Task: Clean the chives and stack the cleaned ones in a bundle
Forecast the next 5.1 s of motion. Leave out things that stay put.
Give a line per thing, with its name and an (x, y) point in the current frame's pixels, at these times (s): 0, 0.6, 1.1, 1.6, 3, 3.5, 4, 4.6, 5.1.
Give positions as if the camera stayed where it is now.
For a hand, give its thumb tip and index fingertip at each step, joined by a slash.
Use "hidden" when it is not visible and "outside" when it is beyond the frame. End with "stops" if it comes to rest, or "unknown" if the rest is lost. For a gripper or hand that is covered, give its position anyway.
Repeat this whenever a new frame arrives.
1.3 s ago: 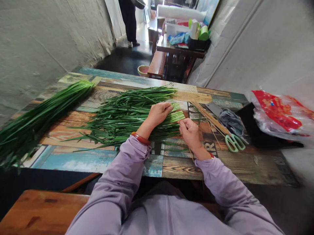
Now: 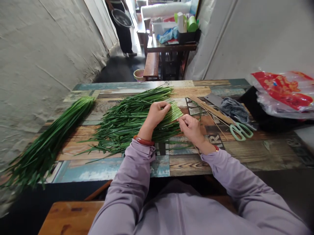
bunch of green chives: (142, 121) (146, 125) (140, 125) (139, 125) (151, 115) (159, 106) (168, 103) (164, 106) (165, 106)
thin bamboo skewer: (188, 139) (185, 142) (185, 144) (185, 144) (189, 138) (196, 136) (203, 135) (199, 134) (198, 135)
left hand: (171, 106)/(170, 112) (175, 111)/(175, 112) (163, 103)/(163, 101) (159, 101)/(161, 103) (156, 119)/(158, 102) (121, 114)/(121, 95) (114, 122)/(111, 106) (170, 119)/(169, 90) (176, 117)/(181, 89)
right hand: (179, 119)/(180, 124) (189, 109)/(182, 113) (175, 110)/(176, 116) (178, 109)/(178, 117) (189, 104)/(186, 110) unknown

